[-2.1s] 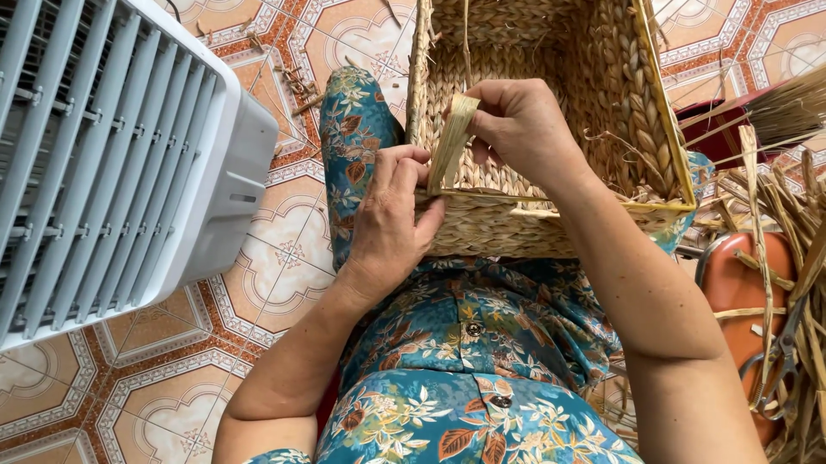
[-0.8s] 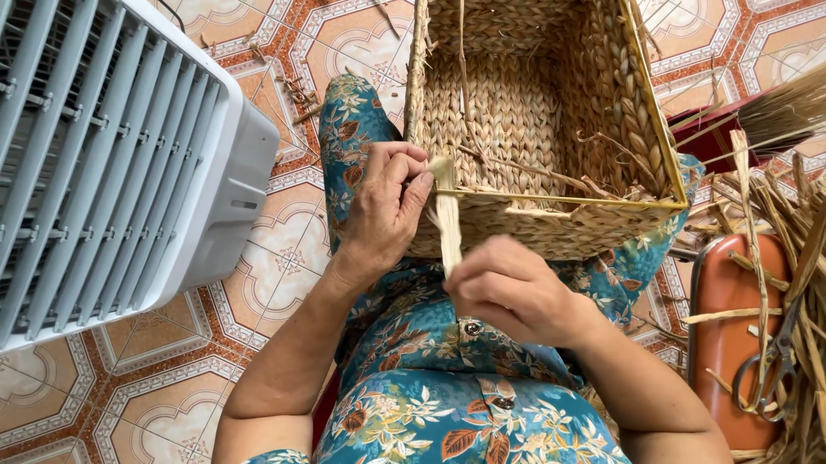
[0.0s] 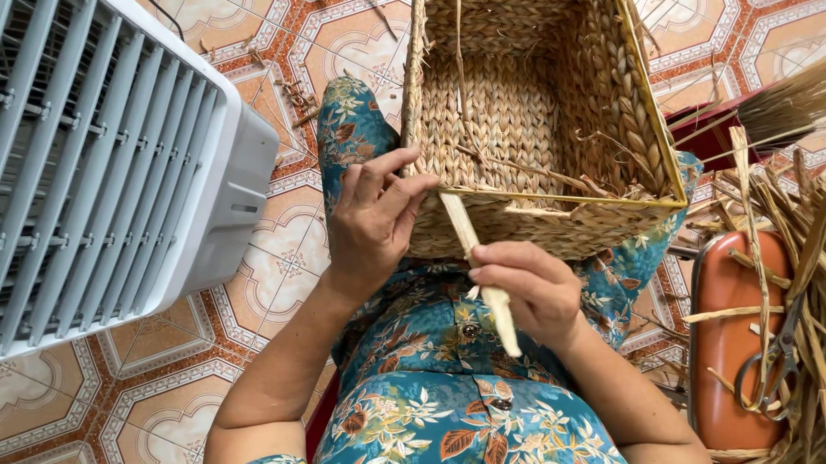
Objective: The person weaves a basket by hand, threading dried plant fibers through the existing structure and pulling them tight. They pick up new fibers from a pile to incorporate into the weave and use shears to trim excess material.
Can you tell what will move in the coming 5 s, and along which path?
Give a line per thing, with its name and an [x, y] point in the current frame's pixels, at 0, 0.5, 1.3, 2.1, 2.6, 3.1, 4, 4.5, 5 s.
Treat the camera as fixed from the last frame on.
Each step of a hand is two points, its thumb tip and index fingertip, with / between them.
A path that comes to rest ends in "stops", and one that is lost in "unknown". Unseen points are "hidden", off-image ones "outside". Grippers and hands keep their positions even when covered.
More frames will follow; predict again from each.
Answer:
short flat pale fiber strip: [475, 258] [460, 157] [443, 142] [439, 160] [436, 170] [455, 224] [446, 207] [453, 148] [448, 163]
left hand: [426, 194]/[430, 177] [423, 194]/[440, 181] [438, 199]/[422, 176] [442, 194]/[432, 179] [435, 180]/[419, 177] [437, 184]/[430, 173] [444, 206]/[449, 191] [446, 197]/[446, 180] [446, 203]/[431, 168]
right hand: [482, 280]/[479, 269] [485, 110]/[484, 108] [444, 107]/[437, 110] [444, 168]/[436, 170] [451, 221]/[455, 214] [461, 236]/[449, 217] [466, 192]/[462, 165] [480, 109]/[474, 101] [462, 148]/[455, 146]

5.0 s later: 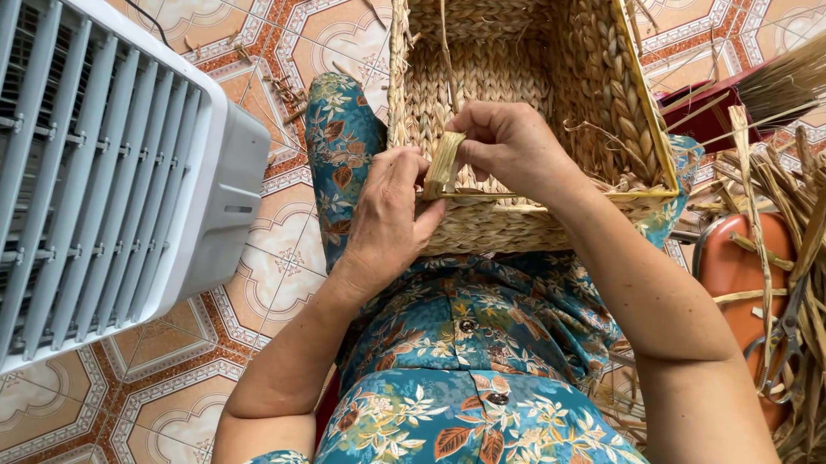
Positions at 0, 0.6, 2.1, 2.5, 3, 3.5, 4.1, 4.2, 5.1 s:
short flat pale fiber strip: [443, 162] [447, 166] [481, 241] [471, 181] [456, 163] [447, 170] stops
left hand: [442, 202]/[426, 169] [435, 193]/[432, 182] [441, 205]/[452, 190] [434, 203]/[452, 185] [454, 202]/[444, 183] [447, 204]/[434, 176] [450, 208]/[439, 180] [450, 199]/[446, 183] [444, 183]/[434, 183]
right hand: [456, 147]/[450, 146] [475, 159]/[483, 120] [489, 266]/[481, 256] [475, 161]/[464, 156] [461, 132]/[456, 122] [454, 156]/[454, 149] [449, 170]/[455, 174] [454, 176]/[450, 173] [465, 229]/[476, 225]

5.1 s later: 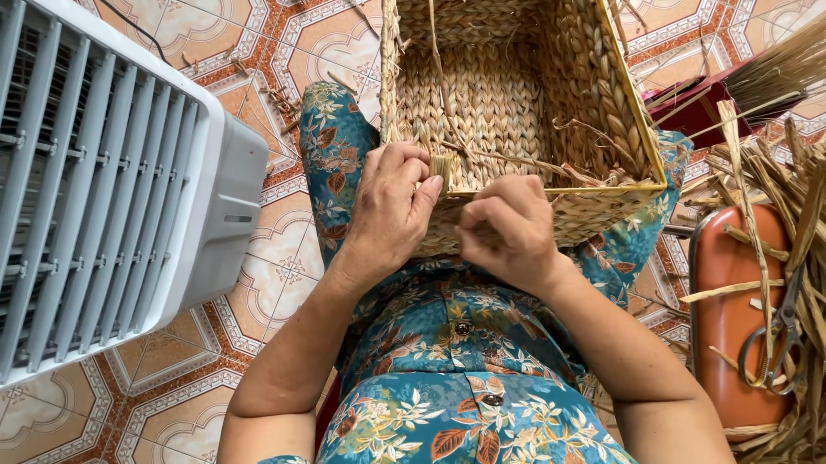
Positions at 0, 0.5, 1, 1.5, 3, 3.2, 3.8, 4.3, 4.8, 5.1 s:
short flat pale fiber strip: [441, 171] [441, 174] [443, 175] [457, 214] [468, 218] [462, 226] [463, 219] [452, 154] [455, 168] [453, 171]
left hand: [437, 179]/[428, 179] [438, 179]/[428, 178] [438, 181]/[432, 187] [439, 181]/[429, 184] [460, 190]/[455, 187] [462, 184]/[452, 181] [457, 190]/[450, 182] [448, 169]/[441, 175] [462, 197]/[448, 176] [458, 202]/[442, 178]
right hand: [460, 224]/[470, 220] [446, 209]/[454, 202] [445, 203]/[454, 197] [472, 223]/[468, 202] [490, 246]/[476, 240] [469, 260]/[459, 250] [472, 255]/[459, 245] [456, 132]/[440, 117] [464, 155]/[461, 142] [463, 159]/[461, 150]

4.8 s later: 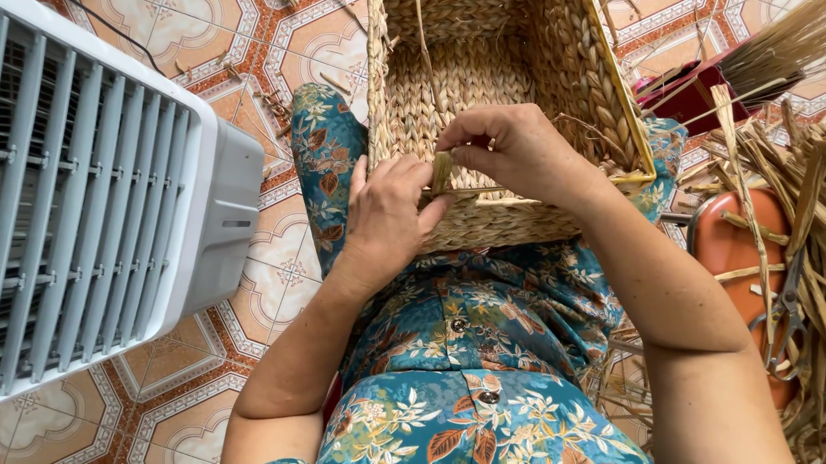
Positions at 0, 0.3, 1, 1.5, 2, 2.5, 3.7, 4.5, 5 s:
short flat pale fiber strip: [441, 170] [440, 173] [441, 178] [448, 175] [463, 205] [460, 212] [445, 181] [455, 189] [462, 202]
left hand: [450, 198]/[435, 178] [447, 203]/[430, 181] [447, 201]/[424, 175] [434, 176]/[427, 183] [434, 172]/[424, 170] [429, 191]/[452, 180] [449, 200]/[437, 179] [453, 186]/[440, 182] [451, 182]/[435, 185]
right hand: [450, 157]/[446, 144] [450, 161]/[447, 152] [454, 172]/[453, 167] [472, 189]/[478, 170] [480, 220]/[486, 214] [476, 239]/[485, 235] [455, 174]/[451, 164] [465, 179]/[459, 174] [465, 210]/[473, 202]

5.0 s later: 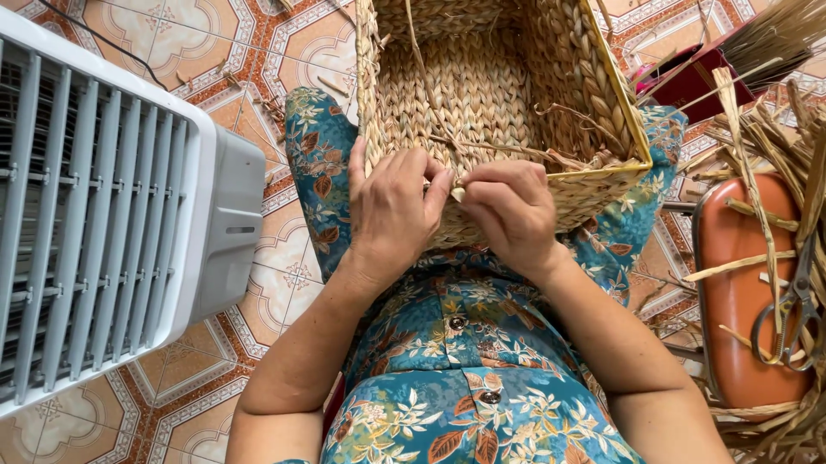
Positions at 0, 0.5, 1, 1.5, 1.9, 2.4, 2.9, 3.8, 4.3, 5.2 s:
woven rectangular basket: [493, 110] [491, 109] [474, 95] [471, 95] [468, 88] stops
short flat pale fiber strip: [458, 193] [465, 181] [458, 167] [451, 177] [462, 202] stops
long pale greenish fiber strip: [754, 186] [754, 186] [754, 186] [760, 188] [729, 172] outside outside stops
curved tan fiber strip: hidden hidden hidden hidden hidden hidden hidden [647, 248] [576, 256] [570, 256]
left hand: [446, 173]/[431, 177] [424, 187]/[452, 172] [453, 178]/[446, 179] [450, 185]/[445, 183] [469, 200]/[451, 174] [504, 228]/[512, 219] [532, 242]/[538, 232] [610, 279]/[634, 257] [576, 245]/[596, 246] [576, 242]/[576, 240]
right hand: [461, 201]/[469, 193] [478, 180]/[485, 176] [554, 179]/[552, 170] [752, 244]/[780, 241] [717, 249]/[713, 242] outside outside [624, 326]/[640, 317] [645, 259]/[642, 237] [610, 219]/[604, 202]

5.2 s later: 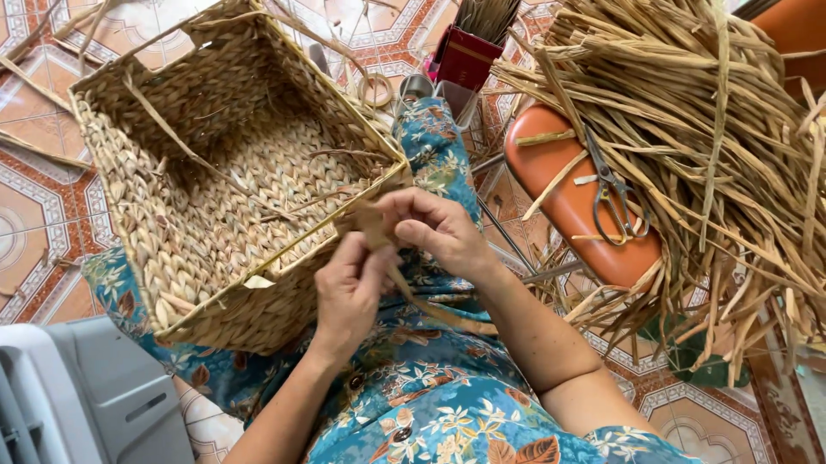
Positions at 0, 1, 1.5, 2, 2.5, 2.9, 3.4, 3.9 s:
long wide tan fiber stalk: hidden hidden hidden hidden hidden hidden [557, 82] [572, 73]
left hand: [392, 254]/[396, 250] [448, 234]/[456, 224] [467, 244]/[475, 238] [468, 250]/[474, 245] [465, 253]/[472, 247] [465, 254]/[471, 248] [468, 256]/[473, 251] [475, 240]/[481, 233]
right hand: [395, 224]/[388, 213] [608, 123]/[611, 92] [569, 161]/[591, 122] [568, 132]/[579, 104] [579, 112]/[587, 102] [581, 116]/[585, 111] [573, 105]/[577, 92] [596, 93]/[591, 87]

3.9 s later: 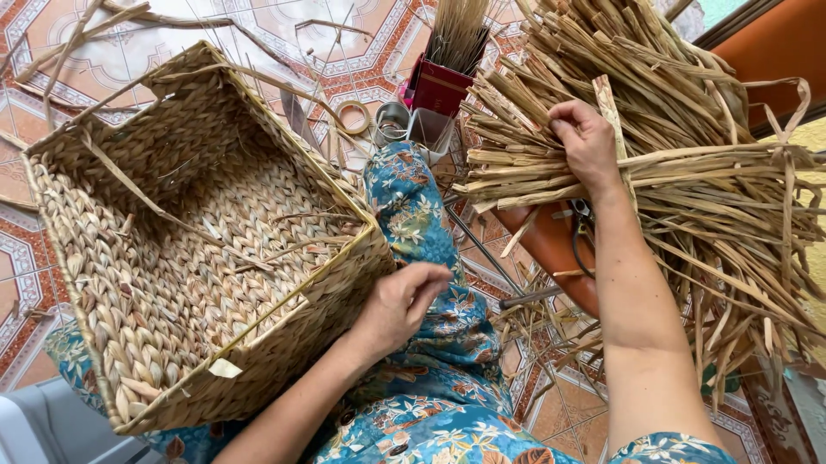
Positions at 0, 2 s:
long wide tan fiber stalk: [529, 103] [161, 200]
dark metal shears: [580, 235] [573, 214]
left hand: [441, 287]/[447, 278] outside
right hand: [554, 122]/[549, 116] [579, 224]/[596, 206]

